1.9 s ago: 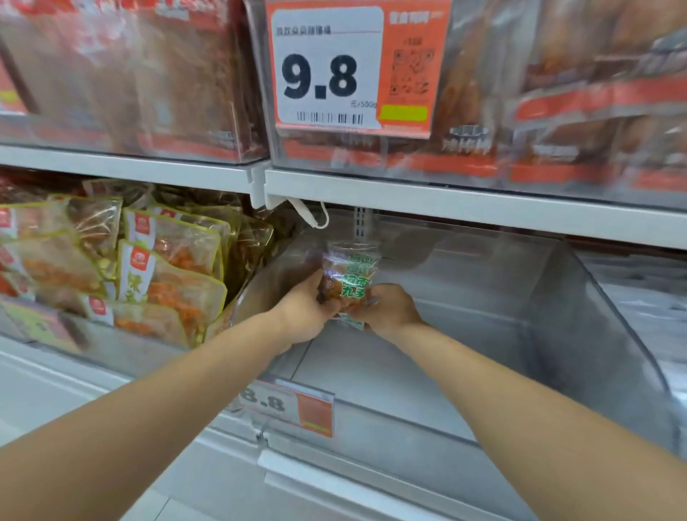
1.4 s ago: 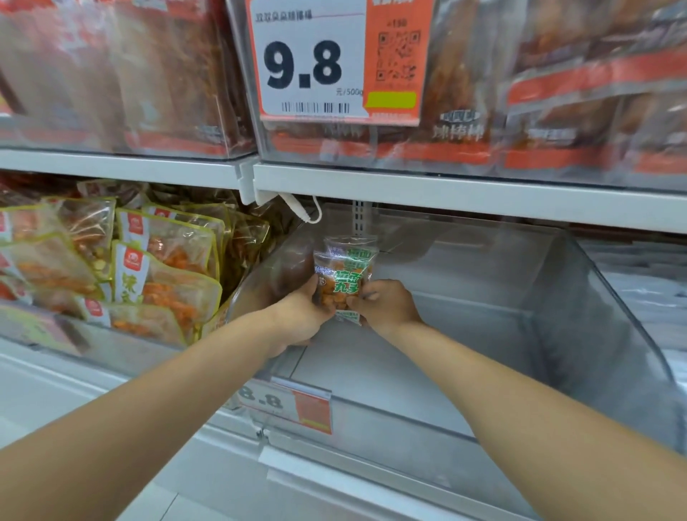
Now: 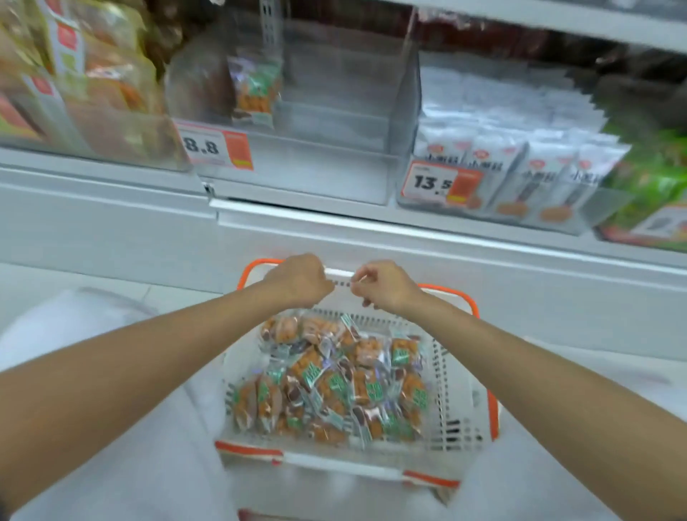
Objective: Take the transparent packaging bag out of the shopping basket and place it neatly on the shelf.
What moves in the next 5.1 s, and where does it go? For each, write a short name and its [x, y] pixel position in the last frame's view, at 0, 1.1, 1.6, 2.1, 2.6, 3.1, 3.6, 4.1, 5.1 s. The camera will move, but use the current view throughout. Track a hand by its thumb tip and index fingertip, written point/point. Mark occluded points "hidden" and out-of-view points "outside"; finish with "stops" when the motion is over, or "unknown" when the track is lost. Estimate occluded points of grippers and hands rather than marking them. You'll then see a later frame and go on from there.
clear snack packet with green lettering: hidden [367, 386] [375, 319] [372, 260] [353, 255] [338, 202] [271, 94] [259, 100] [250, 101]
left hand: [328, 283]/[318, 299] [328, 341]/[318, 340] [341, 352]/[350, 299] [371, 248]/[377, 272] [345, 240]/[348, 263] [323, 198]/[312, 197] [263, 89]/[251, 96] [251, 115]/[245, 74] [237, 140]/[232, 96]
right hand: [354, 287]/[355, 288] [390, 410]/[375, 394] [388, 298]/[380, 293] [386, 212]/[404, 251] [370, 242]/[364, 267] [342, 231]/[352, 225] [279, 114]/[288, 113] [268, 121]/[274, 124] [271, 127]/[266, 118]

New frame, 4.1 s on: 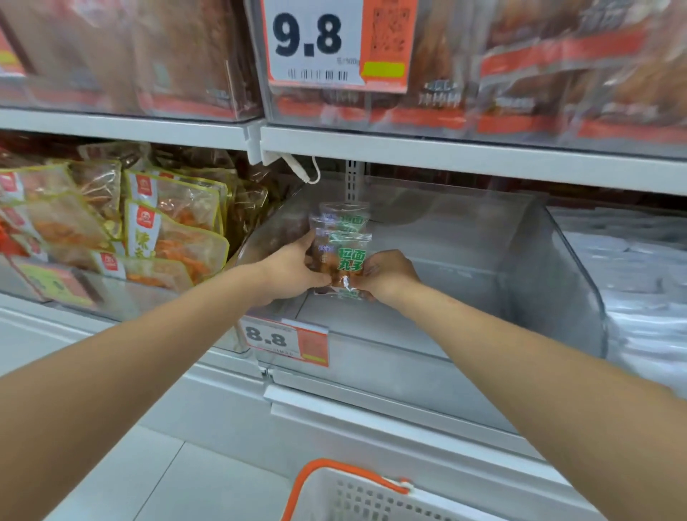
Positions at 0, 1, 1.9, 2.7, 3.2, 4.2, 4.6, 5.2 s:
clear snack packet with green lettering: hidden hidden hidden outside outside outside outside [430, 392]
left hand: [332, 281]/[329, 234] [310, 305]/[311, 252] [407, 348]/[400, 357] outside outside outside [465, 470]/[448, 500] [416, 308]/[409, 312]
right hand: [349, 282]/[356, 287] [351, 286]/[347, 279] [429, 340]/[426, 343] outside outside outside outside [449, 397]/[449, 390]

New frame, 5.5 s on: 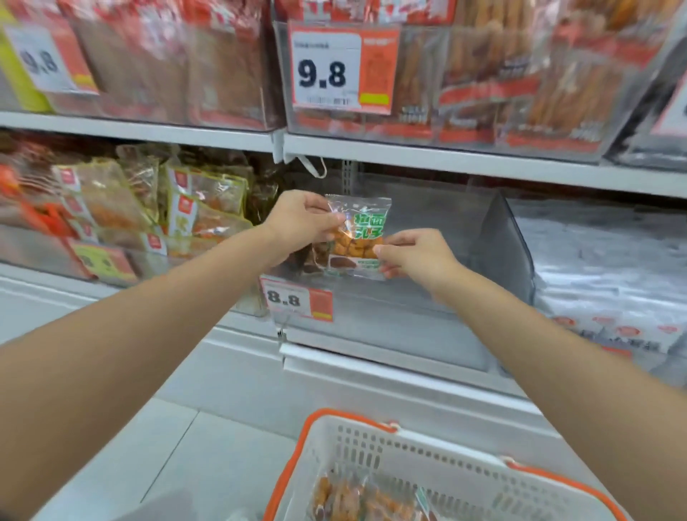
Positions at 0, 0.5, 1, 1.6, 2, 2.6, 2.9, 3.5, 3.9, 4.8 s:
clear snack packet with green lettering: [355, 236] [331, 256] [327, 250] [328, 249] [330, 243] stops
clear snack packet with green lettering: outside outside outside outside outside outside outside outside [434, 486] [360, 257]
left hand: [346, 219]/[336, 216] [329, 239]/[324, 222] [317, 240]/[314, 223] [312, 236]/[317, 217] [331, 251]/[326, 230] [399, 480]/[383, 488] [384, 506]/[387, 516] outside/[383, 506] outside [351, 256]/[351, 257]
right hand: [375, 253]/[378, 253] [335, 270]/[345, 270] [325, 268]/[336, 261] [318, 277]/[334, 266] [352, 267]/[366, 259] [442, 511]/[437, 508] outside outside [459, 509]/[445, 475] [379, 270]/[375, 248]

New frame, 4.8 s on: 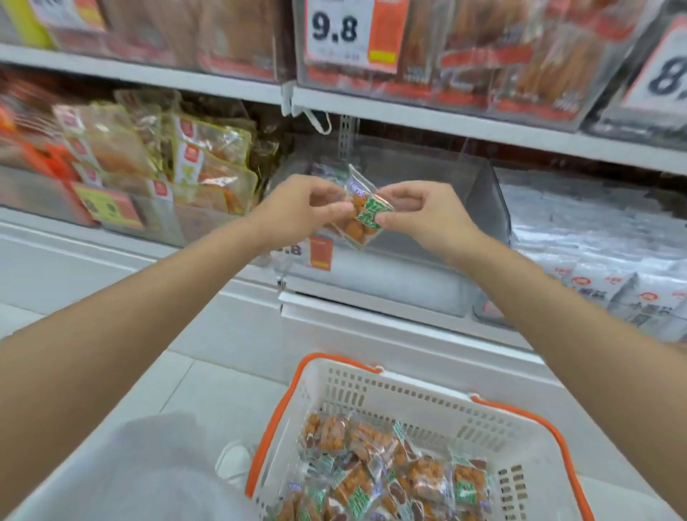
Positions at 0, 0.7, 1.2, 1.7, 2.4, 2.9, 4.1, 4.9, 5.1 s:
clear snack packet with green lettering: [361, 209] [327, 220] [322, 219] [320, 220] [323, 212] stops
clear snack packet with green lettering: [354, 490] [354, 490] [354, 490] [354, 490] [354, 490] [354, 490] [402, 468] [419, 368] [398, 318]
left hand: [352, 209]/[352, 211] [312, 214]/[310, 190] [306, 214]/[298, 195] [306, 212]/[300, 194] [322, 202]/[316, 192] [388, 385]/[385, 382] [388, 467]/[377, 408] [418, 381]/[417, 364] [394, 312]/[400, 312]
right hand: [377, 223]/[374, 203] [327, 226]/[340, 212] [318, 235]/[337, 210] [318, 246]/[330, 235] [352, 219]/[355, 213] [407, 379]/[404, 371] [406, 443]/[411, 444] [445, 385]/[439, 372] [426, 327]/[425, 310]

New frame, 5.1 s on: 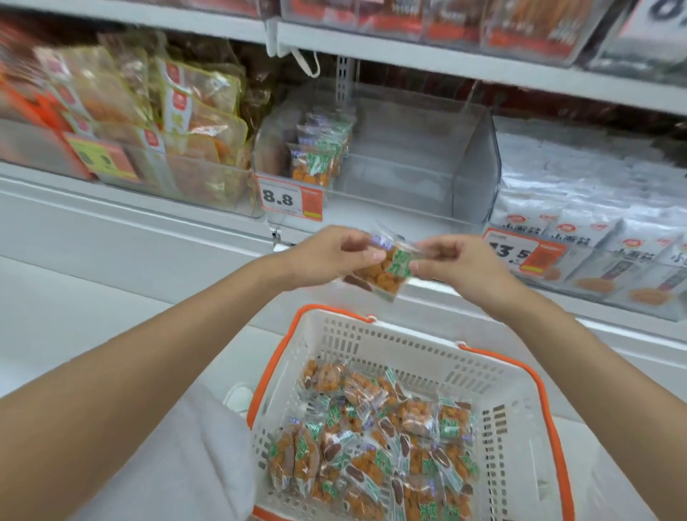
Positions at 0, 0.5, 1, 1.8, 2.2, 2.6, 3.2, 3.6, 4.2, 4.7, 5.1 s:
clear snack packet with green lettering: [384, 264] [310, 165] stops
clear snack packet with green lettering: [416, 417] [416, 417] [416, 417] [416, 417] [416, 417] [407, 419] [413, 356] [409, 317] [341, 150] [305, 172] [301, 179]
left hand: [380, 257]/[387, 258] [303, 161]/[303, 142] [295, 172]/[296, 149] [349, 217]/[341, 219] [378, 378]/[368, 384] [358, 403]/[356, 410] [412, 321]/[382, 326] [423, 278]/[402, 285] [351, 125]/[337, 119] [302, 180]/[297, 173] [306, 139]/[300, 152]
right hand: [411, 272]/[411, 256] [326, 167]/[328, 158] [316, 182]/[327, 173] [374, 235]/[362, 228] [417, 422]/[419, 410] [423, 443]/[422, 402] [424, 348]/[397, 369] [416, 311]/[395, 330] [353, 147]/[355, 123] [310, 182]/[313, 180] [339, 172]/[335, 163]

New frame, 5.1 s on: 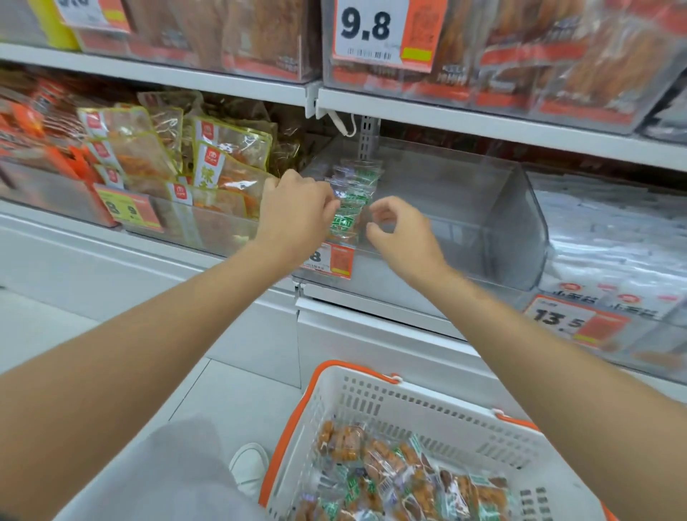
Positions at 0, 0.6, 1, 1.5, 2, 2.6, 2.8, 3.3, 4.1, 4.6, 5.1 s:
clear snack packet with green lettering: [489, 498] [489, 498] [492, 503] [483, 501] [471, 414] [459, 396] [455, 383] [447, 230] [397, 191] [396, 192] [407, 187]
left hand: [338, 194]/[331, 206] [448, 446]/[451, 463] [427, 465]/[426, 479] [428, 468]/[428, 477] [481, 402]/[459, 388] [446, 343]/[437, 384] [443, 336]/[431, 369] [437, 191]/[429, 221] [378, 168]/[387, 159] [385, 174]/[389, 163] [401, 188]/[399, 197]
right hand: [371, 227]/[367, 217] [492, 501]/[494, 511] outside/[472, 486] [472, 500]/[483, 496] [504, 394]/[478, 444] [457, 376]/[465, 412] [451, 370]/[448, 393] [435, 252]/[442, 237] [388, 202]/[400, 194] [398, 209]/[406, 203] [429, 224]/[423, 216]

